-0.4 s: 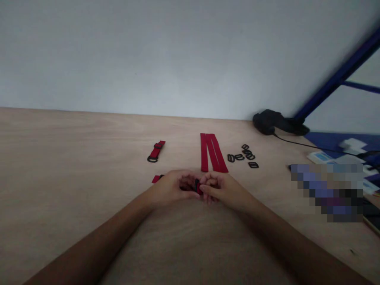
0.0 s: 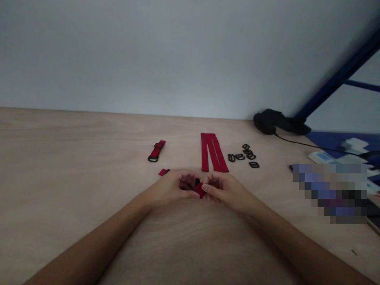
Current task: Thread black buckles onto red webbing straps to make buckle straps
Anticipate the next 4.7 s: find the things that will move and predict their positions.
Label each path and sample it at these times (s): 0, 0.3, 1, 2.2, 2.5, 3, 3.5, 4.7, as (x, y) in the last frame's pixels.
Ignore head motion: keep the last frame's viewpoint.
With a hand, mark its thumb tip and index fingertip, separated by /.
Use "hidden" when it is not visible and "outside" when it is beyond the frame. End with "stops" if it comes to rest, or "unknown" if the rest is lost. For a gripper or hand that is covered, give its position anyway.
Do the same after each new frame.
red strap with black slider and ring: (189, 185) (192, 186) (188, 183) (196, 184) (197, 183) (195, 182) (196, 186) (200, 191)
left hand: (200, 197)/(205, 184) (201, 198)/(204, 186) (202, 196)/(208, 186) (197, 184)/(194, 185) (196, 184)/(193, 179) (184, 185)/(186, 178) (186, 188)/(193, 182) (181, 191)/(184, 196)
right hand: (201, 186)/(205, 188) (203, 184)/(205, 186) (200, 191)/(199, 178) (200, 191)/(195, 182) (205, 189)/(198, 178) (206, 189)/(203, 180) (203, 190)/(197, 183) (209, 198)/(209, 188)

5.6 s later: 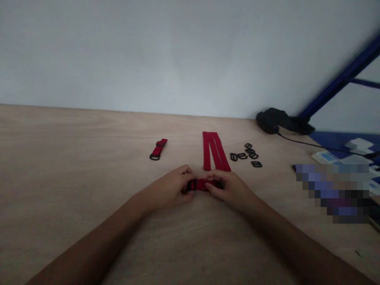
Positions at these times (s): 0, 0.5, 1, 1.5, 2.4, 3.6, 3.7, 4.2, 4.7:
left hand: (193, 193)/(200, 186) (197, 190)/(210, 178) (203, 189)/(215, 176) (203, 190)/(206, 181) (205, 192)/(195, 180) (196, 181)/(195, 183) (197, 184)/(196, 186) (205, 190)/(206, 174) (208, 197)/(215, 186)
right hand: (206, 185)/(198, 180) (205, 180)/(205, 182) (206, 178)/(203, 177) (208, 182)/(214, 178) (206, 182)/(208, 188) (200, 190)/(195, 172) (199, 191)/(195, 177) (206, 180)/(205, 175) (204, 190)/(211, 185)

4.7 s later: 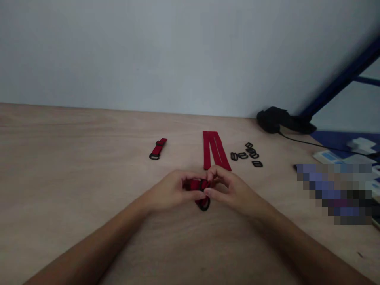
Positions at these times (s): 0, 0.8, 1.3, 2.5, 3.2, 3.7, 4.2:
red strap with black slider and ring: (199, 188) (199, 183) (201, 183) (203, 178) (204, 177) (204, 178) (205, 184)
left hand: (208, 197)/(216, 186) (205, 193)/(208, 180) (207, 194)/(211, 177) (205, 185)/(204, 187) (203, 182)/(200, 176) (206, 182)/(200, 179) (202, 186)/(205, 187)
right hand: (205, 190)/(211, 185) (210, 179)/(209, 182) (210, 179)/(217, 189) (205, 179)/(208, 178) (207, 177)/(207, 174) (207, 177)/(210, 177) (200, 195)/(200, 177)

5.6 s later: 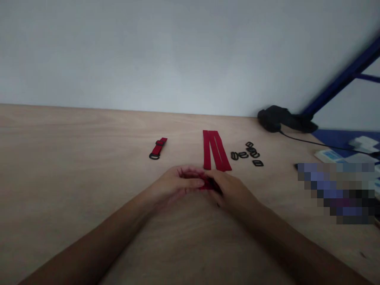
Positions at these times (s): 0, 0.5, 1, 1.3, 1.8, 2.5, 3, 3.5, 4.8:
red strap with black slider and ring: (208, 184) (204, 191) (199, 192) (201, 189) (202, 188) (204, 190) (205, 187) (196, 187) (204, 186)
left hand: (204, 185)/(207, 174) (199, 191)/(205, 181) (197, 189)/(205, 188) (196, 190)/(202, 187) (191, 191)/(197, 191) (190, 191)/(195, 189) (190, 189)/(192, 188) (177, 176)/(182, 170) (205, 194)/(210, 185)
right hand: (210, 189)/(200, 179) (198, 198)/(194, 189) (195, 203)/(192, 181) (198, 196)/(196, 186) (203, 195)/(199, 186) (202, 194)/(203, 190) (204, 193)/(203, 188) (209, 186)/(205, 183) (208, 181)/(217, 186)

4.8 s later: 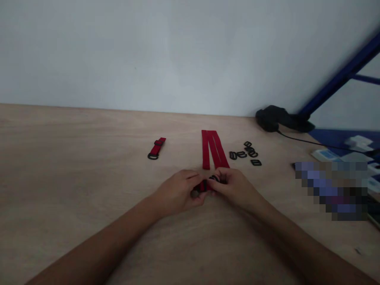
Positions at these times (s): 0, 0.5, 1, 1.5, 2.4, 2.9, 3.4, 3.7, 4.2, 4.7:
red strap with black slider and ring: (203, 186) (202, 185) (202, 183) (202, 183) (200, 186) (202, 179) (200, 181) (202, 183) (192, 182) (177, 152)
left hand: (204, 194)/(209, 185) (202, 193)/(209, 185) (207, 191)/(213, 176) (207, 189)/(210, 178) (204, 194)/(204, 185) (203, 179)/(200, 187) (187, 166)/(187, 161) (196, 184)/(203, 186) (163, 156)/(167, 152) (162, 159)/(166, 160)
right hand: (207, 181)/(216, 186) (209, 179)/(217, 184) (208, 177)/(219, 182) (209, 176)/(219, 181) (209, 177)/(219, 183) (210, 174)/(221, 181) (216, 174)/(221, 179) (210, 188)/(208, 189) (197, 203)/(193, 194) (173, 165)/(173, 159)

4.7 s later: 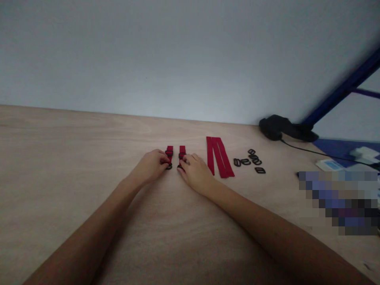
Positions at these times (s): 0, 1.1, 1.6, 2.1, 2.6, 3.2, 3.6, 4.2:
red strap with black slider and ring: (182, 157) (171, 155) (171, 149) stops
red strap with black slider and ring: (169, 157) (165, 152) (163, 150) (160, 152) stops
red webbing strip: (210, 156) (210, 156) (193, 175) (205, 187) (208, 193) (202, 191) (201, 192) (220, 195)
black slider buckle: (260, 170) (260, 170) (260, 170) (260, 170) (260, 170) (205, 175) (173, 175) (173, 180)
left hand: (167, 163)/(171, 164) (165, 152)/(167, 150) (171, 156)/(171, 151) (191, 194)/(191, 196) (192, 196)/(195, 200) (202, 175)/(204, 176) (172, 172)/(175, 169) (168, 182)/(174, 182)
right hand: (178, 169)/(178, 163) (216, 175)/(212, 169) (206, 198)/(204, 198) (238, 164)/(233, 165) (255, 169)/(262, 175) (205, 184)/(203, 175) (189, 197)/(185, 186) (196, 200)/(196, 193)

